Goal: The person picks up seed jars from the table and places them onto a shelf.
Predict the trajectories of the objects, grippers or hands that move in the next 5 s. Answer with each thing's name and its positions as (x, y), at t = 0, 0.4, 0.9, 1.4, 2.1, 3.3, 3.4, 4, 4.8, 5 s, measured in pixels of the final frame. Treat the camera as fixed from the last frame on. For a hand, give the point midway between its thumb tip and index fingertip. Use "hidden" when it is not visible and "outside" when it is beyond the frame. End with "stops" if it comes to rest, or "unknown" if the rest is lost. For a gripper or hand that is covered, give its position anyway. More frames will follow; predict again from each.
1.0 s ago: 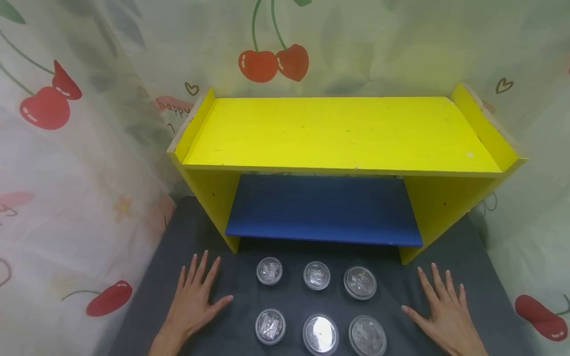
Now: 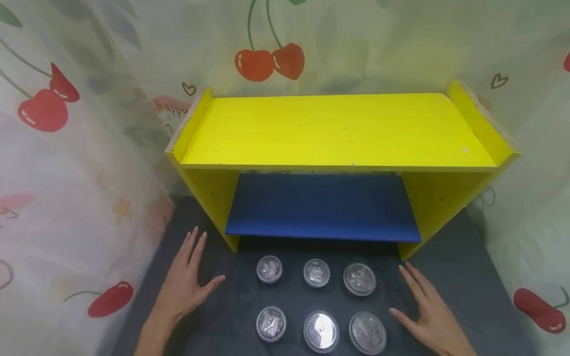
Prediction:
large clear lidded seed jar: (367, 332) (367, 332) (367, 332) (367, 332) (367, 332) (366, 334) (365, 334) (364, 326) (357, 304) (356, 297)
left hand: (219, 253) (212, 245) (203, 229) (189, 209) (182, 178) (181, 152) (182, 150) (183, 140) (187, 127) (186, 124)
right hand: (390, 283) (384, 287) (377, 295) (370, 301) (363, 311) (355, 322) (356, 323) (355, 316) (347, 297) (345, 290)

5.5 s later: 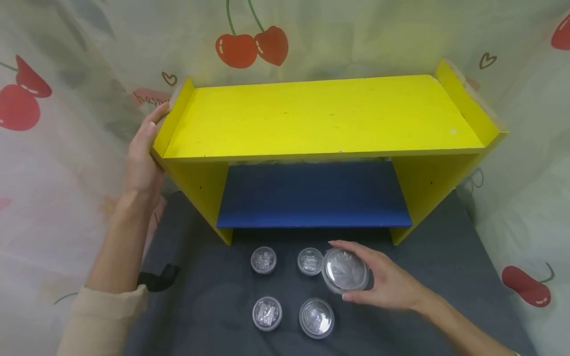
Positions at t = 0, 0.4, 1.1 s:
large clear lidded seed jar: (345, 271) (339, 259) (332, 243)
right hand: (334, 265) (329, 255) (323, 244)

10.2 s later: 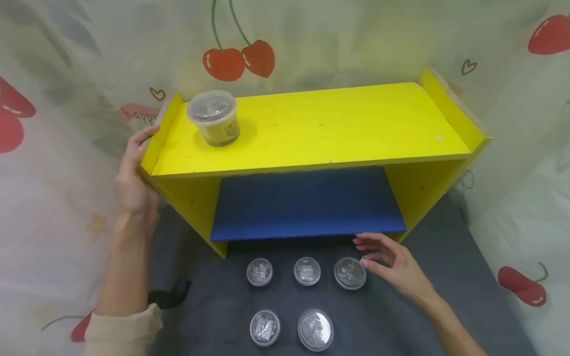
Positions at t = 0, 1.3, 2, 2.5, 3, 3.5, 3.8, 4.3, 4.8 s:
right hand: (357, 245) (361, 260) (355, 267) (350, 268) (349, 267) (348, 268) (349, 268) (349, 270) (351, 265)

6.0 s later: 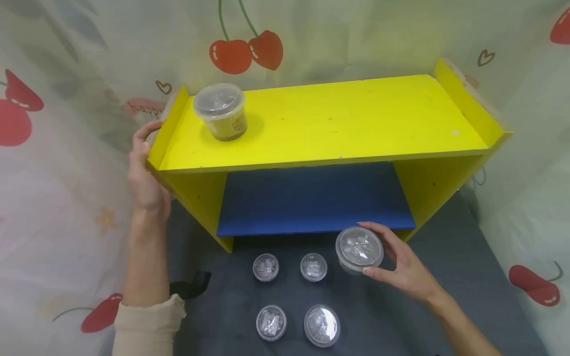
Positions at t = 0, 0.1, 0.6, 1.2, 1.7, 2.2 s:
large clear lidded seed jar: (359, 250) (358, 249) (361, 232) (356, 215) (353, 204) (353, 175)
right hand: (359, 244) (359, 242) (363, 228) (359, 210) (354, 198) (355, 171)

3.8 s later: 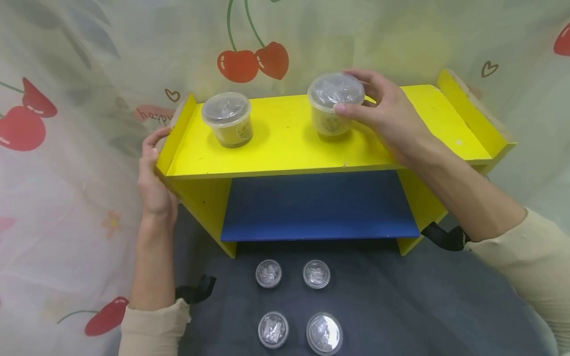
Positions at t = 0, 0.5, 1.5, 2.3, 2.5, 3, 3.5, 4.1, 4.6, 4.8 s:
large clear lidded seed jar: (335, 104) (325, 109) stops
right hand: (338, 93) (326, 97) (336, 98) (364, 129) (370, 145) (366, 199) (358, 236) (339, 276) (328, 297) (324, 303)

